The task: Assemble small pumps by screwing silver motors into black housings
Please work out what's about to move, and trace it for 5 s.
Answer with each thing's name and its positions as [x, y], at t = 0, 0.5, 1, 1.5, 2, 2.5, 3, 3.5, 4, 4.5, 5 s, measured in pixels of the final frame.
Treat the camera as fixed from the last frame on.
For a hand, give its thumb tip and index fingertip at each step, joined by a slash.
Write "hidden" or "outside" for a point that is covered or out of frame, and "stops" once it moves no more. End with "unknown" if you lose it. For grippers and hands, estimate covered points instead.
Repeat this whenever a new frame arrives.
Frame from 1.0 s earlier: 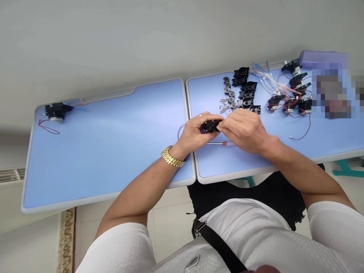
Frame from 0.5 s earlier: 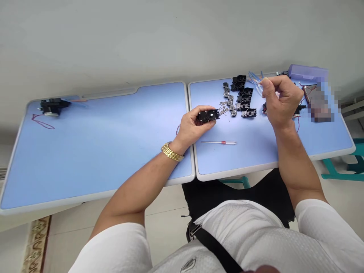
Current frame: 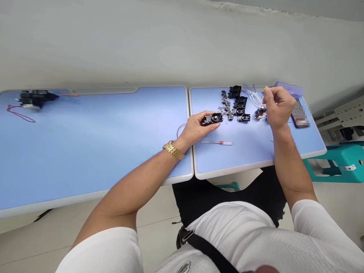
clear tube with blue and orange ends: hidden hidden hidden [252, 87] [263, 100] [246, 140] [234, 137] stops
small round black roller rotor: hidden hidden hidden hidden hidden hidden [239, 118] [232, 115] [232, 116] [232, 119] [232, 121]
right hand: [267, 87]/[262, 98] [262, 100]/[257, 101] [258, 104]/[256, 105] [266, 95]/[263, 98] [268, 103]/[269, 105] [251, 142]/[251, 145] [239, 129]/[240, 133] [233, 118]/[229, 113] [235, 119]/[232, 114] [235, 121]/[233, 116] [235, 124]/[233, 118]

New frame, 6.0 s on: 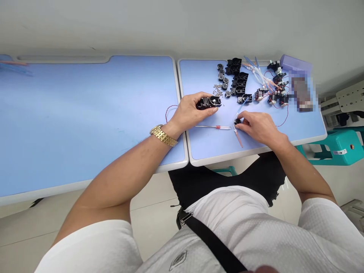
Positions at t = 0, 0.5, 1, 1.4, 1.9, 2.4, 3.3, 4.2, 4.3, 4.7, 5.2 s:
black pump housing with motor and red wire: [209, 102] [209, 102] [210, 103] [210, 102] [210, 102] [210, 102] [211, 102] [212, 105] [212, 105] [213, 110] [213, 112]
clear tube with blue and orange ends: [234, 127] [234, 127] [234, 127] [233, 124] [233, 124] [232, 124] [218, 113] [227, 112] [227, 112] [226, 116] [224, 120]
small round black roller rotor: [237, 121] [239, 122] [239, 122] [239, 122] [241, 122] [239, 123] [222, 114] [223, 113] [223, 113] [222, 118] [221, 121]
left hand: [217, 110]/[214, 102] [219, 110]/[216, 102] [218, 110]/[216, 102] [219, 111]/[216, 102] [218, 111]/[216, 102] [218, 111]/[216, 102] [226, 113]/[214, 105] [230, 117]/[216, 108] [230, 117]/[216, 109] [229, 122]/[219, 112] [225, 125]/[219, 117]
right hand: [238, 124]/[236, 121] [231, 127]/[233, 109] [235, 133]/[237, 115] [236, 133]/[237, 115] [241, 126]/[239, 119] [240, 124]/[237, 122] [224, 116]/[218, 113] [226, 116]/[224, 114] [225, 116]/[224, 114] [227, 117]/[225, 116] [227, 120]/[221, 120]

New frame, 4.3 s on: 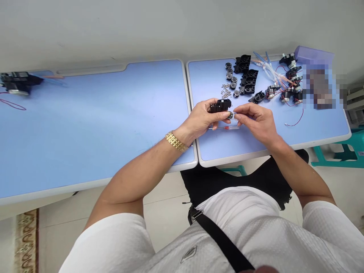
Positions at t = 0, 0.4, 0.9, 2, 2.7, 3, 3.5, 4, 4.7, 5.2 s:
left hand: [238, 118]/[224, 109] [237, 123]/[228, 113] [234, 126]/[227, 117] [236, 118]/[224, 109] [234, 119]/[224, 110] [233, 118]/[224, 111] [233, 119]/[224, 111] [232, 118]/[226, 112] [232, 116]/[224, 110] [230, 118]/[222, 111]
right hand: [233, 116]/[233, 114] [235, 118]/[233, 117] [235, 120]/[229, 120] [234, 110]/[239, 118] [232, 117]/[230, 117] [233, 116]/[233, 118] [232, 117]/[231, 117] [230, 121]/[230, 117] [232, 120]/[231, 116] [236, 118]/[235, 116]

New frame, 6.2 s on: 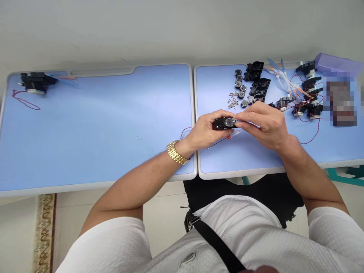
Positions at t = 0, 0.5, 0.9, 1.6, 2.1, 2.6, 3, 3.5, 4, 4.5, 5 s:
clear tube with blue and orange ends: [236, 122] [236, 124] [236, 125] [237, 126] [236, 126] [235, 127] [234, 125] [235, 126] [237, 126] [236, 126] [234, 129]
small round black roller rotor: [229, 122] [230, 124] [230, 124] [231, 126] [231, 126] [229, 127] [228, 125] [228, 124] [230, 124] [230, 127] [231, 130]
left hand: [234, 132]/[236, 120] [231, 133]/[235, 123] [235, 130]/[235, 124] [238, 135]/[234, 121] [235, 133]/[234, 123] [237, 134]/[235, 124] [237, 132]/[235, 125] [235, 129]/[236, 123] [235, 127]/[236, 124] [236, 125]/[236, 129] [234, 120]/[235, 133]
right hand: [235, 124]/[231, 119] [238, 124]/[231, 122] [239, 124]/[232, 123] [241, 126]/[230, 124] [242, 125]/[232, 125] [240, 127]/[232, 126] [236, 127]/[229, 123] [234, 130]/[230, 124] [234, 131]/[230, 124] [233, 132]/[229, 125] [233, 132]/[228, 126]

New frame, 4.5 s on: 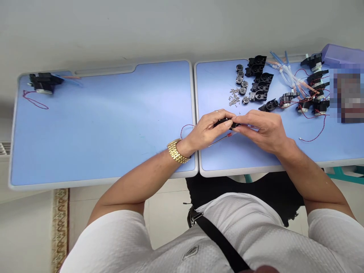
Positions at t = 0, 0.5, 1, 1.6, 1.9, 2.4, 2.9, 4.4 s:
left hand: [236, 122]/[236, 126] [234, 117]/[235, 130] [233, 114]/[235, 128] [232, 114]/[234, 127] [242, 126]/[236, 127] [235, 121]/[234, 119] [235, 121]/[234, 116] [236, 125]/[235, 121]
right hand: [234, 129]/[230, 123] [234, 129]/[229, 124] [233, 129]/[227, 121] [233, 126]/[227, 119] [233, 127]/[227, 119] [239, 119]/[235, 116] [240, 119]/[238, 124] [240, 121]/[239, 126]

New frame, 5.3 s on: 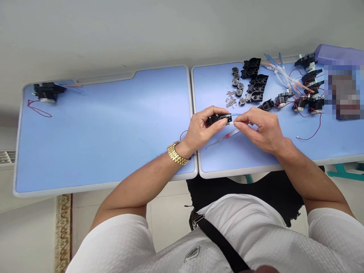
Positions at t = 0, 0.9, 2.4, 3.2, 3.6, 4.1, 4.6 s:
small round black roller rotor: [225, 118] [224, 120] [227, 121] [228, 121] [224, 121] [222, 124] [222, 125]
left hand: [230, 121]/[229, 116] [230, 127]/[230, 116] [231, 119]/[230, 120] [231, 119]/[230, 122] [234, 130]/[231, 121] [234, 132]/[228, 122] [233, 133]/[228, 124]

